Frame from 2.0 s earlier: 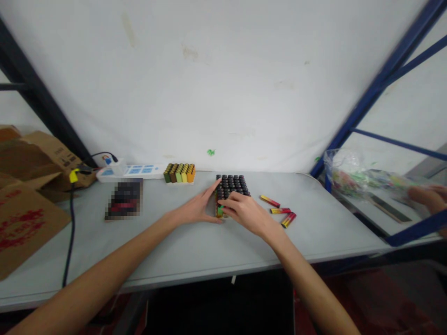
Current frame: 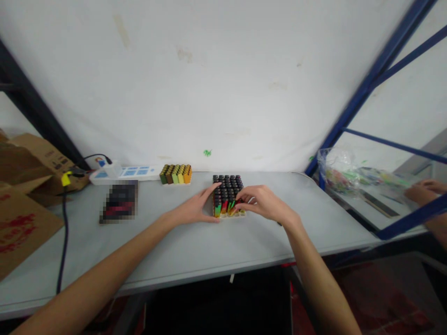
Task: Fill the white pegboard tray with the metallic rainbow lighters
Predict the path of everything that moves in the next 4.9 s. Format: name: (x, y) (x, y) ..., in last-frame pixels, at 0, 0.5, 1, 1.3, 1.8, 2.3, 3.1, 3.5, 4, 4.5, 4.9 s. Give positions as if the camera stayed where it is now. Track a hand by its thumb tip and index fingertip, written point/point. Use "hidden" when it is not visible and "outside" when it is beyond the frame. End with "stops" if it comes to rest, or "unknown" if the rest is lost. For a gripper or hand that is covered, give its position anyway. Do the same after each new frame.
red-gold metallic lighter: (236, 207) (224, 211) stops
red-gold metallic lighter: (284, 217) (284, 217) (284, 217) (284, 217) (284, 217) (287, 213) (241, 201) (239, 208) (231, 210) stops
right hand: (235, 206)/(236, 203) (221, 208)/(231, 207) (219, 210)/(229, 209) (214, 210)/(227, 207) (288, 206)/(285, 204) (289, 217)/(282, 213) (240, 198)/(234, 190) (233, 206)/(242, 204) (223, 208)/(233, 205) (223, 209)/(234, 208) (257, 198)/(259, 196)

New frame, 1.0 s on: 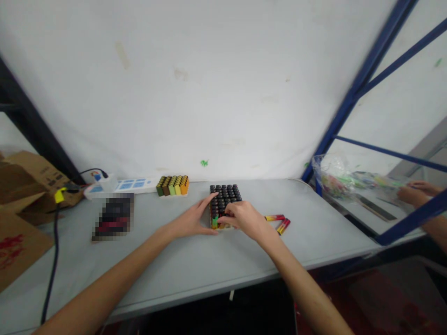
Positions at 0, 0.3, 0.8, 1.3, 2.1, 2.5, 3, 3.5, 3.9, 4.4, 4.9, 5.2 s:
red-gold metallic lighter: (283, 226) (283, 226) (283, 226) (286, 222) (239, 212) (237, 219) (229, 221) stops
red-gold metallic lighter: (275, 218) (275, 218) (275, 218) (275, 218) (275, 218) (275, 218) (275, 218) (275, 218) (275, 218) (270, 213) (258, 204) (258, 204)
right hand: (217, 222)/(227, 220) (211, 222)/(226, 218) (286, 214)/(283, 212) (288, 226)/(281, 222) (238, 209)/(231, 200) (231, 217)/(240, 215) (221, 219)/(231, 215) (221, 220)/(232, 218) (255, 208)/(256, 205) (267, 214)/(266, 210) (258, 210)/(251, 205) (258, 211)/(249, 203)

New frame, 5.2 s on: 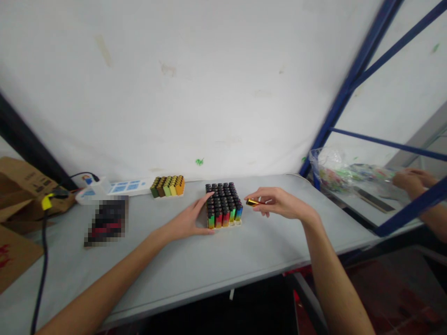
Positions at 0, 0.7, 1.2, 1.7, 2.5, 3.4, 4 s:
red-gold metallic lighter: (255, 202) (250, 204) (241, 214) (233, 217) (234, 214) hidden hidden
right hand: (255, 209)/(245, 202) (247, 209)/(247, 209) (241, 216)/(239, 212) (235, 217)/(234, 216) (242, 195)/(242, 187) (225, 223)/(222, 193) (222, 219)/(221, 194)

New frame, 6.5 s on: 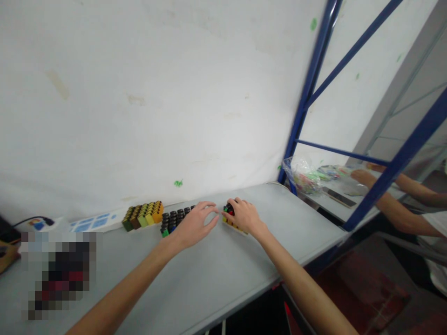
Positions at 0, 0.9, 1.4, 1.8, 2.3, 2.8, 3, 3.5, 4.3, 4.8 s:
white pegboard lighter tray: (237, 221) (250, 215) (254, 209) (258, 205) (251, 210) (242, 216) (238, 218) (241, 215) (237, 218) (237, 221)
left hand: (218, 215)/(221, 213) (258, 227)/(246, 199) (262, 220)/(252, 195) (267, 212)/(258, 195) (260, 219)/(252, 201) (252, 228)/(245, 210) (249, 228)/(242, 210) (253, 226)/(245, 208) (250, 231)/(241, 207) (245, 237)/(241, 210)
right hand: (223, 212)/(229, 205) (245, 198)/(246, 205) (251, 198)/(248, 202) (256, 197)/(252, 198) (253, 197)/(250, 203) (253, 198)/(252, 204) (253, 198)/(252, 204) (252, 199)/(250, 202) (248, 201)/(246, 201) (240, 218)/(233, 211)

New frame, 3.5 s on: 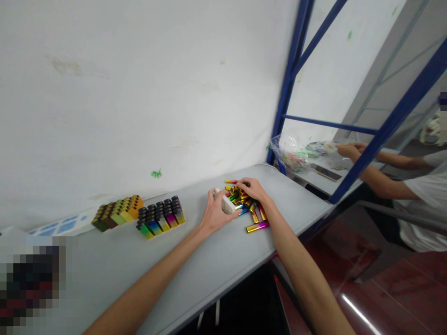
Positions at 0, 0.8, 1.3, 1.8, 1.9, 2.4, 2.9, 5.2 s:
white pegboard lighter tray: (226, 202) (222, 205) (222, 208) (208, 221) (206, 221) (211, 237) (156, 267) (130, 245)
white pegboard lighter tray: (161, 219) (161, 219) (161, 219) (161, 219) (161, 219) (161, 219) (162, 219) (226, 195)
bunch of metallic rainbow lighters: (247, 204) (242, 203) (249, 201) (245, 204) (245, 204) (241, 212) stops
left hand: (239, 212)/(231, 194) (237, 217)/(226, 193) (232, 222)/(226, 196) (222, 236)/(210, 209) (222, 235)/(209, 209) (204, 259)/(207, 237) (148, 290)/(150, 277) (238, 208)/(230, 182)
right hand: (238, 184)/(237, 187) (234, 186)/(233, 187) (227, 205)/(219, 198) (229, 203)/(221, 197) (230, 200)/(221, 196) (212, 210)/(205, 204) (137, 236)/(139, 215) (229, 176)/(230, 184)

